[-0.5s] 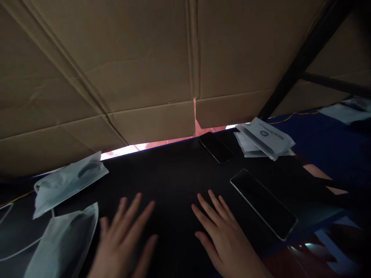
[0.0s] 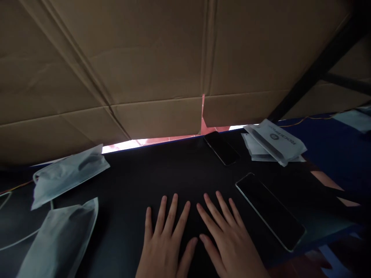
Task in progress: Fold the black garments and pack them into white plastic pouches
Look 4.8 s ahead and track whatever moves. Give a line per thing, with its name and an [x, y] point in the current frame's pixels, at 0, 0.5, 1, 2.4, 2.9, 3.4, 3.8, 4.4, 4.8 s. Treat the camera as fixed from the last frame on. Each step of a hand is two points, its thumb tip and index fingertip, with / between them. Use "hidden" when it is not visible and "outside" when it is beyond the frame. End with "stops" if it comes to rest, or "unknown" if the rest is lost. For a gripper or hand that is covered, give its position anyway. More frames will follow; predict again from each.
frosted white zip pouch: [61, 241] [61, 241] [151, 227] hidden [148, 266] [159, 254] [168, 245] [118, 256] [65, 267]
black garment: hidden hidden hidden hidden hidden hidden [174, 238] [199, 235] [197, 236]

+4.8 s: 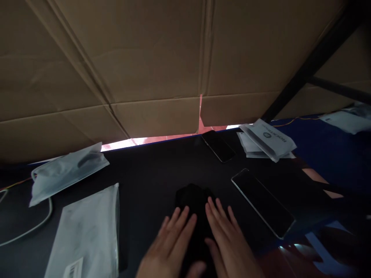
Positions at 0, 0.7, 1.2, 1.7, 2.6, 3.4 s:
black garment: [196, 225] [190, 228] [182, 235] [176, 234] [175, 225] [172, 226]
left hand: [193, 251]/[194, 217] [155, 235]/[159, 225] [155, 246]/[152, 217] [137, 227]/[147, 214] [156, 203]/[157, 184] [169, 273]/[169, 215]
right hand: [210, 236]/[208, 207] [220, 223]/[216, 212] [219, 228]/[216, 207] [251, 236]/[239, 235] [192, 216]/[187, 191] [191, 223]/[185, 194]

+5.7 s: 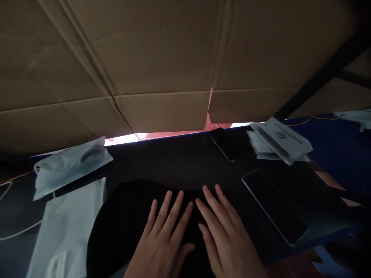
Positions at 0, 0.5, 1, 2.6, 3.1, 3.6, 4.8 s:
frosted white zip pouch: [67, 230] [67, 230] [67, 230] [67, 230] [118, 222] [144, 227] [170, 216]
black garment: [159, 230] [160, 230] [190, 228] [195, 225] [190, 228] [194, 212] [211, 216]
right hand: [206, 227]/[195, 203] [209, 231]/[202, 204] [214, 228]/[207, 204] [209, 230]/[198, 206] [208, 230]/[198, 207] [167, 257]/[169, 258] [188, 232]/[180, 223]

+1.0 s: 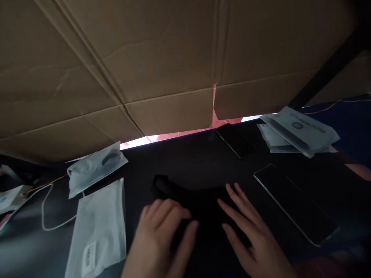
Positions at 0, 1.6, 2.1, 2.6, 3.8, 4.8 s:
frosted white zip pouch: [99, 230] [99, 230] [137, 218] [161, 225] [186, 214] [172, 231]
black garment: [200, 224] [205, 222] [201, 224] [204, 209] [221, 212] [199, 215]
left hand: [187, 225]/[185, 225] [190, 229]/[193, 197] [142, 221]/[144, 214] [136, 217]/[130, 211] [190, 228]/[191, 234] [192, 246]/[187, 201]
right hand: [225, 224]/[216, 200] [221, 227]/[208, 203] [219, 226]/[207, 203] [181, 251]/[182, 252] [198, 227]/[190, 219] [185, 271]/[181, 257]

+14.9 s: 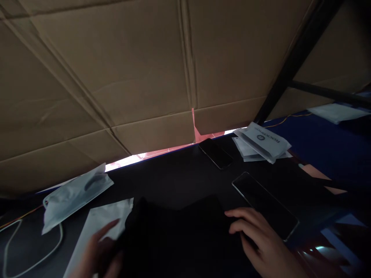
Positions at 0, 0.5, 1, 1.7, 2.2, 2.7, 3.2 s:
black garment: [177, 239] [174, 241] [176, 243] [178, 232] [177, 227] [178, 228] [179, 231]
right hand: [248, 235]/[232, 238] [251, 244]/[239, 253] [242, 236]/[227, 235] [199, 227]/[186, 203] [207, 173]/[198, 163] [206, 222]/[199, 196] [195, 207]/[188, 189]

